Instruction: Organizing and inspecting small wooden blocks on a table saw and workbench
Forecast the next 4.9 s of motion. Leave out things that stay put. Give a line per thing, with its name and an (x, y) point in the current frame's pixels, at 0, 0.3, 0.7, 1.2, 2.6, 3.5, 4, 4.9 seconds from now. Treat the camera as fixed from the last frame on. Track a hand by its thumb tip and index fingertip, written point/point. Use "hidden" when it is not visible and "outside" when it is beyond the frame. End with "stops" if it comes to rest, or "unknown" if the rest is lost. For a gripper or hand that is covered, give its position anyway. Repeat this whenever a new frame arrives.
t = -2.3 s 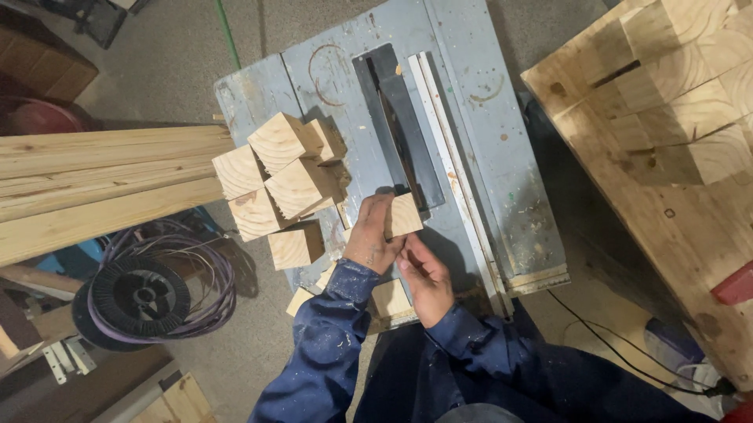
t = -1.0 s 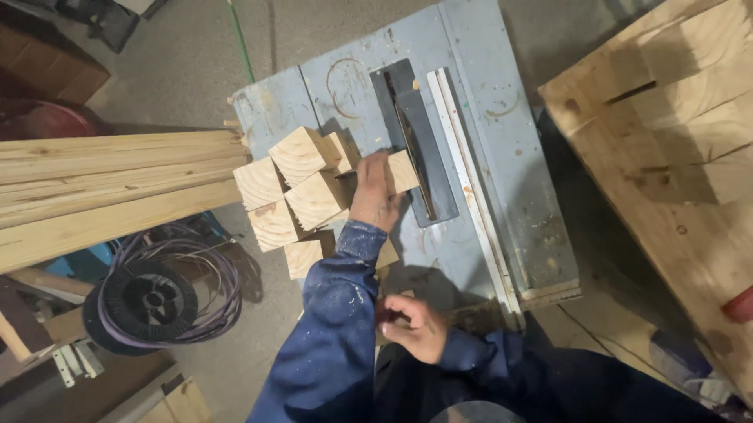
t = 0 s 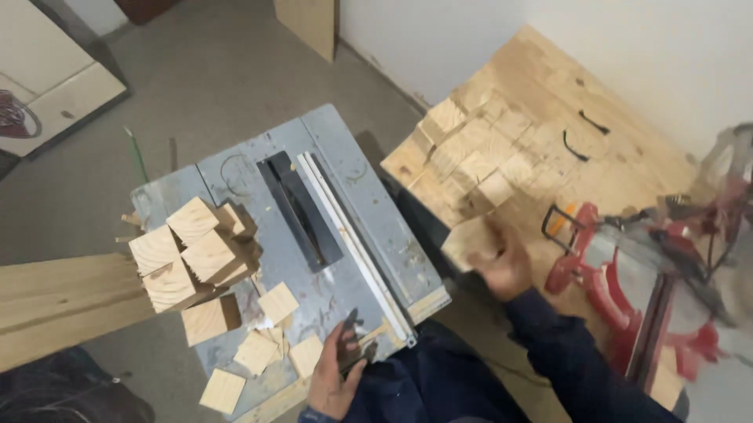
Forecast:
wooden block: (471, 243) (477, 140) hidden hidden hidden hidden hidden hidden
bunch of thin wooden offcuts: (261, 348) (261, 348) (261, 348) (267, 344) (264, 358) (162, 316) (170, 291) (53, 265)
left hand: (365, 359)/(341, 321) (364, 347)/(340, 320) (369, 363)/(350, 346) (326, 356)/(287, 350) (271, 361)/(251, 355) (167, 312)/(159, 322) (177, 284)/(167, 294) (174, 355)/(163, 332)
right hand: (464, 253)/(486, 221) (463, 156)/(490, 128) (467, 180)/(469, 159) (311, 337)/(291, 327) (278, 355)/(261, 338) unknown

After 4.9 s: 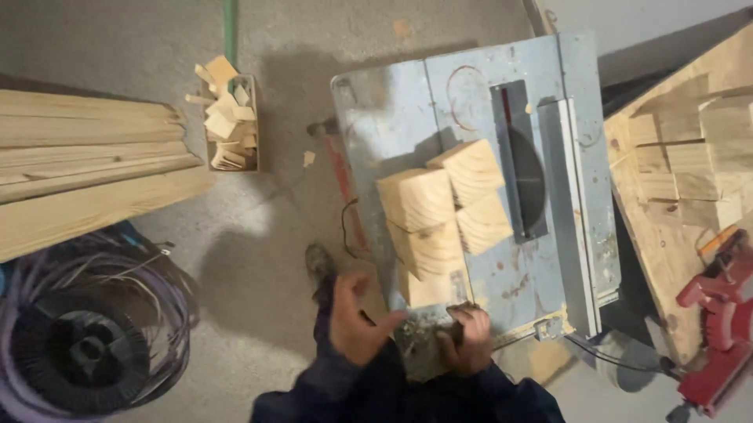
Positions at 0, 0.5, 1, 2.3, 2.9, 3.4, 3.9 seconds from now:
wooden block: (428, 286) (479, 306) (567, 279) (563, 247) (565, 240) (558, 228) (555, 217)
left hand: (397, 311)/(364, 274) (510, 321)/(468, 293) (560, 309)/(553, 295) (554, 264)/(547, 264) (531, 297)/(532, 283) (529, 297)/(528, 282) (528, 297)/(525, 281)
right hand: (439, 333)/(451, 310) (514, 342)/(501, 309) (572, 295)/(585, 273) (581, 268)/(586, 245) (579, 256)/(575, 232) (566, 242)/(570, 220) (563, 232)/(568, 209)

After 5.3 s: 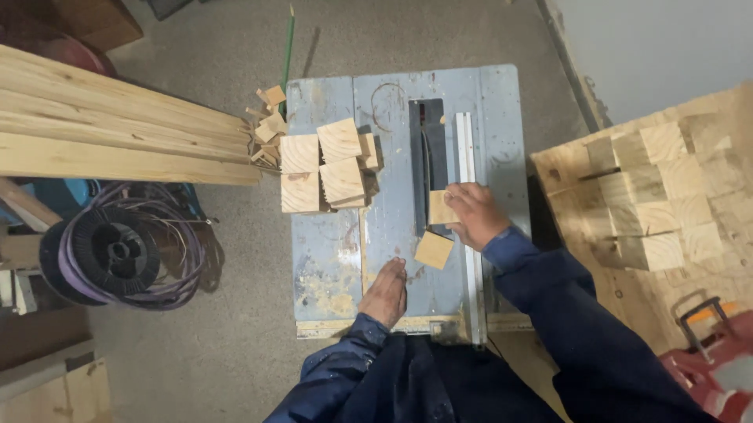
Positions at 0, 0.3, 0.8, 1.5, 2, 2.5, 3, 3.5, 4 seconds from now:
wooden block: (445, 207) (443, 216) (450, 261) (446, 255) (447, 244) (445, 235) (444, 221) (442, 204) (442, 184)
thin square wooden slice: (433, 249) (433, 249) (437, 289) (323, 287) stops
left hand: (405, 281)/(407, 268) (408, 278)/(406, 271) (445, 295)/(423, 276) (316, 277)/(305, 277) (319, 278)/(312, 273) (320, 279)/(312, 277) (319, 280)/(310, 288) (320, 281)/(311, 283) (319, 279)/(311, 279)
right hand: (444, 226)/(445, 203) (445, 237)/(446, 214) (448, 279)/(451, 252) (446, 274)/(445, 241) (446, 259)/(444, 237) (447, 247)/(446, 226) (444, 234)/(445, 214) (443, 218)/(444, 195) (440, 201)/(441, 176)

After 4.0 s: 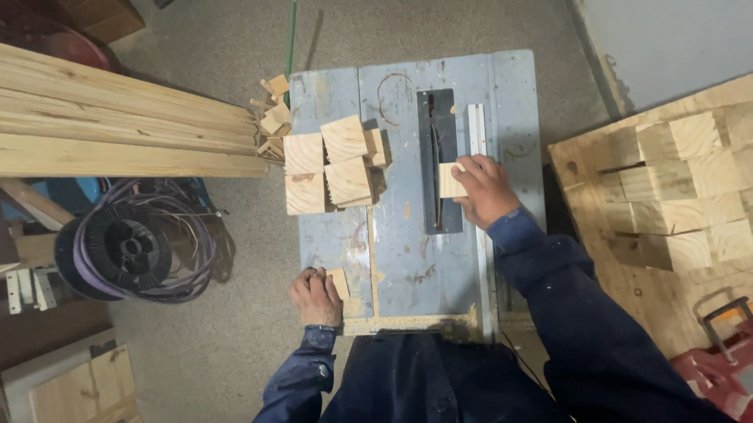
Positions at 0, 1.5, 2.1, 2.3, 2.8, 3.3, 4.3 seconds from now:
wooden block: (454, 180) (437, 291) (428, 270) (426, 256) (422, 245) (421, 242) (420, 222)
left hand: (329, 278)/(321, 277) (443, 326)/(424, 281) (422, 290)/(424, 246) (425, 274)/(421, 237) (424, 259)/(417, 227) (421, 253)/(415, 225) (418, 233)/(414, 204)
right hand: (451, 198)/(452, 172) (433, 314)/(448, 279) (419, 287)/(416, 296) (418, 274)/(413, 281) (417, 273)/(421, 264) (415, 274)/(420, 260) (413, 256)/(420, 241)

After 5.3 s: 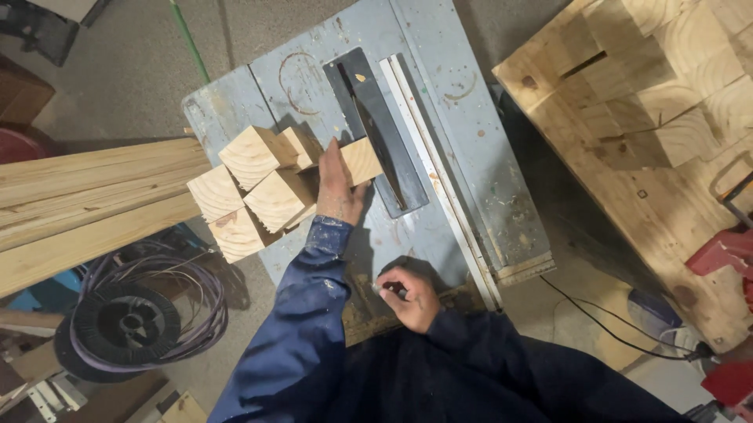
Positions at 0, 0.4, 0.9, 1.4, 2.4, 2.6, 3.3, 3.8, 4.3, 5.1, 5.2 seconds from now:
wooden block: (359, 161) (366, 226) (406, 278) (390, 236) (388, 222) (386, 217) (376, 192) (367, 172) (370, 207) (652, 216) (733, 170)
left hand: (367, 181)/(333, 139) (348, 214)/(354, 207) (411, 297)/(392, 263) (399, 248)/(382, 218) (393, 234)/(376, 205) (388, 228)/(373, 200) (372, 208)/(359, 171) (367, 190)/(349, 150) (371, 221)/(356, 196) (466, 321)/(449, 282) (461, 318)/(440, 278)
right hand: (380, 290)/(377, 281) (404, 297)/(402, 281) (403, 303)/(417, 259) (392, 274)/(402, 245) (386, 269)/(395, 238) (384, 265)/(392, 234) (364, 247)/(378, 213) (357, 231)/(374, 197) (369, 342)/(370, 340) (648, 225)/(662, 188) (738, 168)/(746, 139)

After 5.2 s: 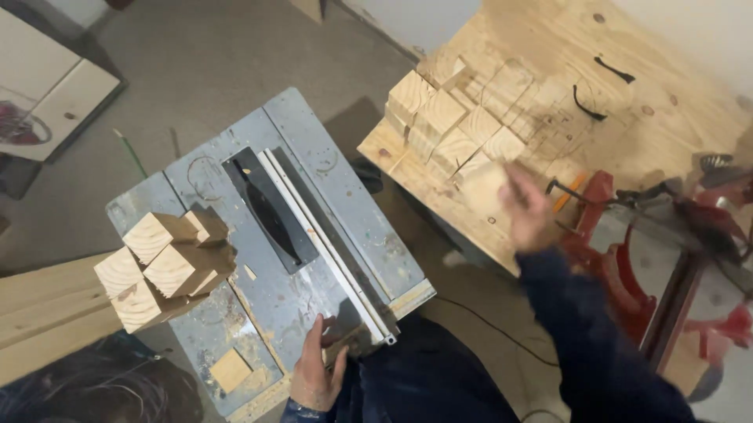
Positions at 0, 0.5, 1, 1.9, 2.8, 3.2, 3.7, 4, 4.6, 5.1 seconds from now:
wooden block: (486, 189) (467, 89) (460, 85) (460, 85) (460, 85) hidden hidden hidden hidden hidden
wooden block: (175, 270) (175, 270) (175, 270) (179, 265) (304, 337) (320, 293) (311, 280) (306, 276) (311, 265) (301, 261)
left hand: (345, 351)/(317, 315) (340, 393)/(309, 366) (339, 402)/(316, 377) (200, 282)/(157, 267) (297, 354)/(300, 334) (328, 332)/(310, 314) (250, 328)/(223, 326) (250, 328)/(225, 328) stops
right hand: (501, 188)/(506, 169) (482, 73)/(480, 88) (496, 86)/(496, 86) (409, 338)/(409, 331) (308, 371)/(308, 310) (333, 306)/(312, 277) (323, 288)/(302, 265) (322, 287)/(302, 271) (326, 272)/(308, 257) (311, 268)/(301, 251)

